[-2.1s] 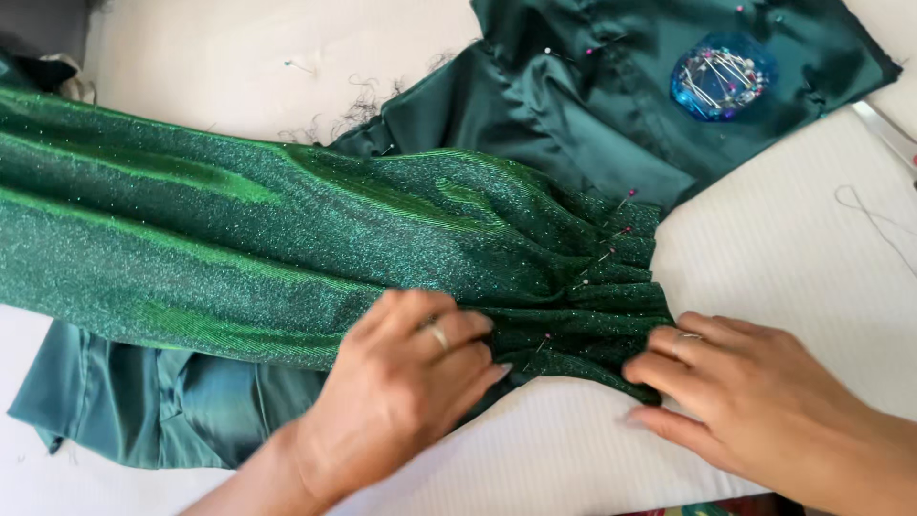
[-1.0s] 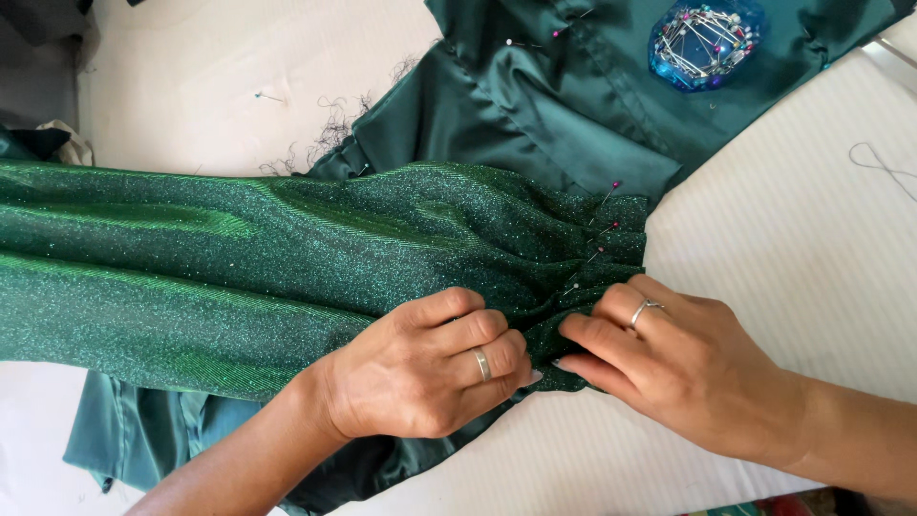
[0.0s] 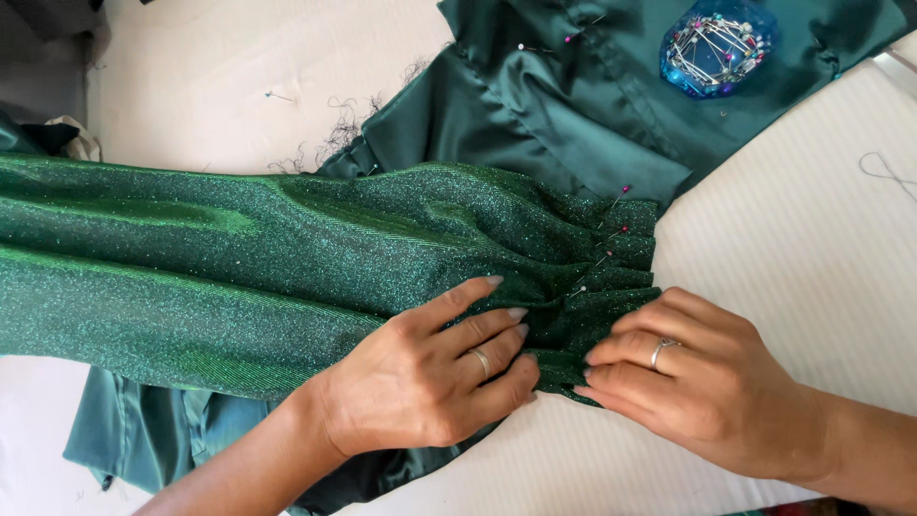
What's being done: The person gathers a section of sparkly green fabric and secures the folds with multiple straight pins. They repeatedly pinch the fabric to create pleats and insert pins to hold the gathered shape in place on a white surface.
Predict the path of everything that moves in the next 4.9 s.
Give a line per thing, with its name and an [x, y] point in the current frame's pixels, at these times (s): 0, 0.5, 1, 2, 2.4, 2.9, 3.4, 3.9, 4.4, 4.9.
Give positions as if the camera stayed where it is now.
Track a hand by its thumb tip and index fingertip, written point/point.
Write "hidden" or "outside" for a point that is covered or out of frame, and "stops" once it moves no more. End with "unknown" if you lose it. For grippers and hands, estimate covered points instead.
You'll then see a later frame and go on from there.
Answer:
left hand: [536, 385]/[523, 371] [545, 367]/[518, 357] [546, 358]/[529, 337] [531, 370]/[522, 371] [528, 360]/[523, 355] [542, 341]/[513, 338] [431, 359]/[418, 362] [413, 217]/[397, 270] [456, 345]/[445, 300] [462, 267]/[441, 281]
right hand: [579, 377]/[602, 383] [582, 380]/[588, 361] [587, 349]/[583, 337] [567, 350]/[567, 315] [569, 312]/[581, 309] [571, 301]/[593, 311] [578, 308]/[605, 325] [586, 297]/[614, 327] [586, 377]/[589, 345] [580, 355]/[572, 326]

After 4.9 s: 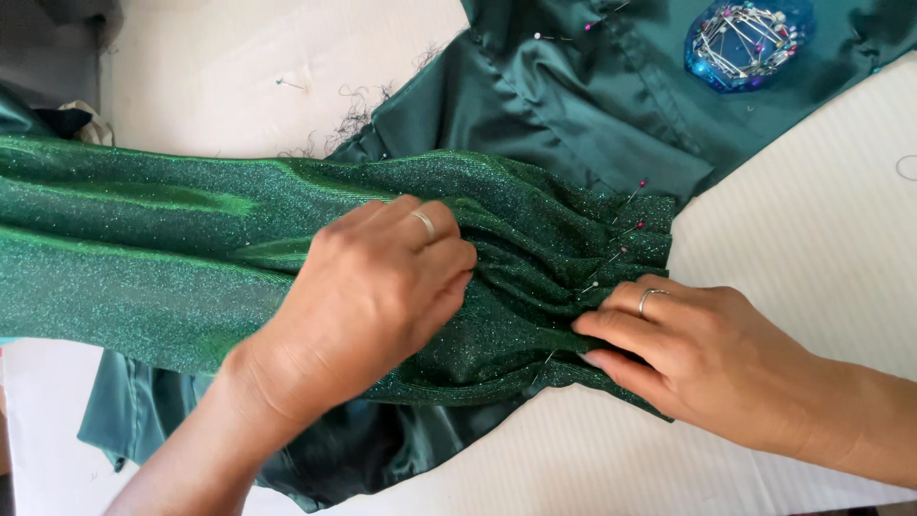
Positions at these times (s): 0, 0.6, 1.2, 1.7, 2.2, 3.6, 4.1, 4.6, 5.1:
left hand: [471, 262]/[449, 276] [544, 343]/[549, 327] [552, 354]/[530, 338] [556, 347]/[521, 345] [557, 343]/[511, 347] [544, 359]/[531, 366] [526, 360]/[521, 371] [539, 354]/[526, 337] [536, 360]/[518, 355]
right hand: [589, 355]/[582, 324] [582, 351]/[621, 330] [582, 356]/[608, 326] [589, 344]/[593, 335] [596, 352]/[618, 339] [601, 338]/[602, 358] [570, 362]/[573, 338] [579, 358]/[584, 354] [574, 368]/[595, 357]

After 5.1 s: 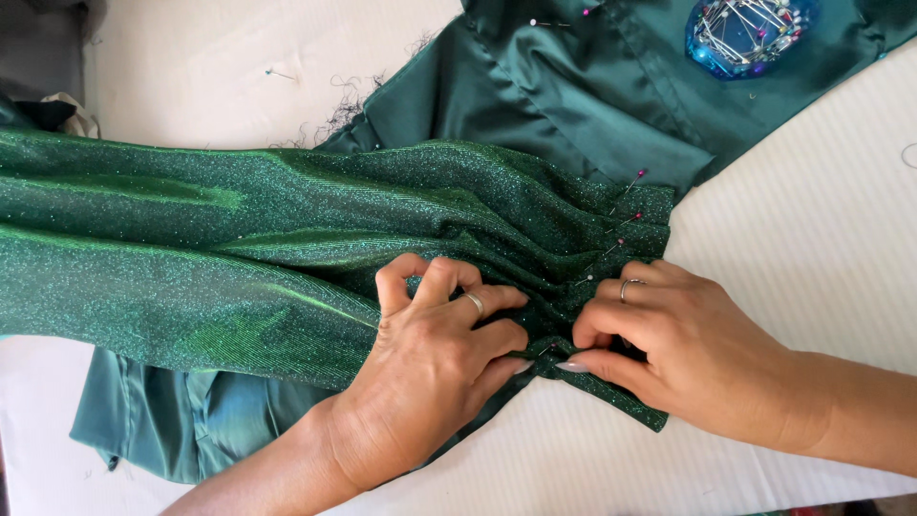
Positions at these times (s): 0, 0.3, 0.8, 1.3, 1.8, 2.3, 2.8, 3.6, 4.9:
sparkly green fabric: [350, 252] [348, 251] [345, 252] [342, 250] [345, 248] [337, 267] [319, 263] [327, 249] [353, 256]
left hand: [532, 355]/[514, 351] [531, 350]/[499, 354] [523, 327]/[499, 335] [511, 317]/[507, 332] [513, 328]/[521, 320] [360, 360]/[358, 319] [319, 302]/[334, 293] [243, 253]/[225, 252] [209, 230]/[191, 210]
right hand: [571, 363]/[592, 352] [574, 359]/[587, 355] [574, 358]/[594, 341] [605, 350]/[574, 350] [639, 352]/[580, 345] [648, 359]/[569, 346] [645, 359]/[572, 342] [607, 400]/[577, 345] [613, 399]/[594, 353]

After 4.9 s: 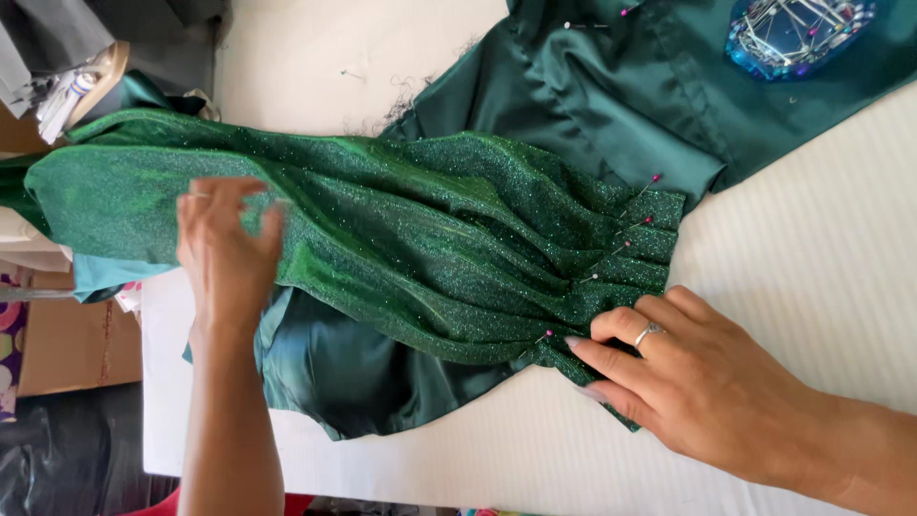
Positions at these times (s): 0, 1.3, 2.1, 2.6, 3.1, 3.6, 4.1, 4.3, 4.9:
left hand: [272, 208]/[260, 190] [526, 347]/[507, 339] [528, 319]/[498, 316] [524, 319]/[485, 323] [485, 364]/[456, 354] [468, 356]/[459, 353] [438, 326]/[420, 326] [427, 323]/[403, 321] [380, 266]/[379, 266]
right hand: [587, 391]/[575, 345] [575, 348]/[590, 334] [581, 342]/[570, 331] [568, 372]/[565, 325] stops

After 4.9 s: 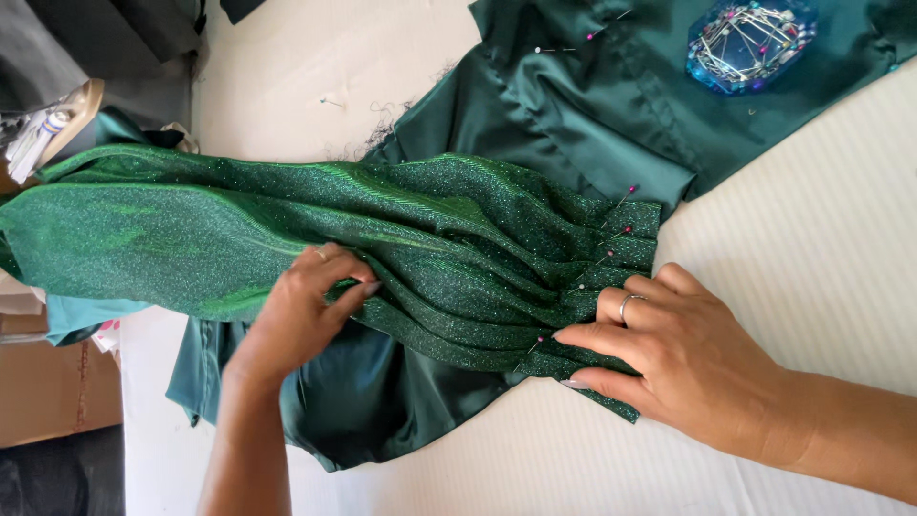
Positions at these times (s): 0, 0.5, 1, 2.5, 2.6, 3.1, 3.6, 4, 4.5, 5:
pink-headed straight pin: [534, 344] [534, 344] [534, 344] hidden [547, 329] [541, 341] [538, 340] [540, 340] [540, 333] [545, 341]
left hand: [372, 286]/[371, 286] [441, 356]/[450, 333] [526, 379]/[540, 360] outside/[535, 372] outside/[536, 375] outside/[535, 366] outside/[535, 366] outside/[537, 367] outside/[536, 363] outside/[536, 361]
right hand: [572, 377]/[562, 335] [574, 383]/[561, 340] [576, 381]/[565, 340] [566, 346]/[546, 331] [557, 329]/[545, 320] [558, 336]/[547, 335] [544, 340]/[552, 339] [542, 339]/[560, 337] [548, 328]/[560, 325] [564, 330]/[575, 323]

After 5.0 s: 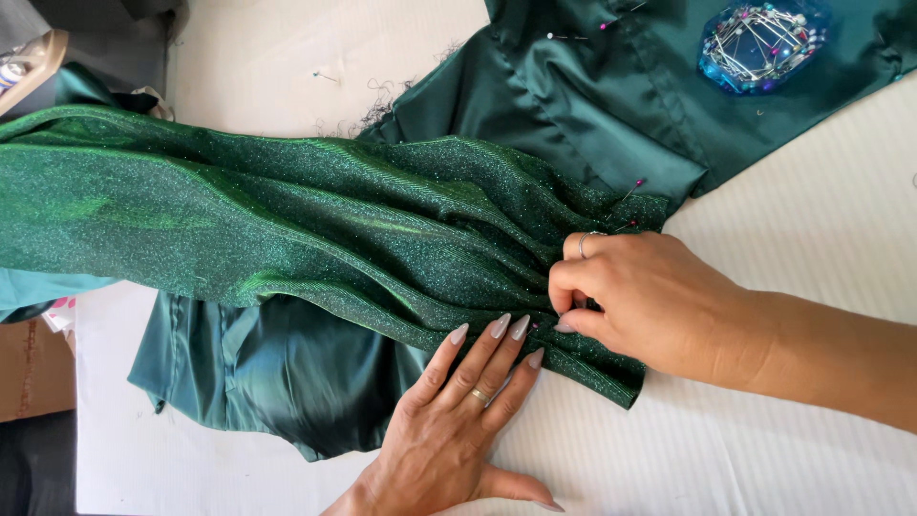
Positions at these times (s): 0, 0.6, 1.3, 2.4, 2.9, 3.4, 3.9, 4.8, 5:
left hand: [558, 509]/[538, 350] [556, 504]/[531, 348] [585, 493]/[535, 335] [589, 492]/[538, 338] [588, 496]/[537, 338] [588, 489]/[537, 338] [575, 500]/[533, 345] stops
right hand: [564, 321]/[575, 315] [553, 310]/[567, 300] [547, 302]/[559, 298] [543, 299]/[558, 298] [586, 326]/[592, 324] [557, 328]/[567, 315] [554, 336]/[566, 329] [540, 333]/[563, 333] [554, 317]/[559, 308]

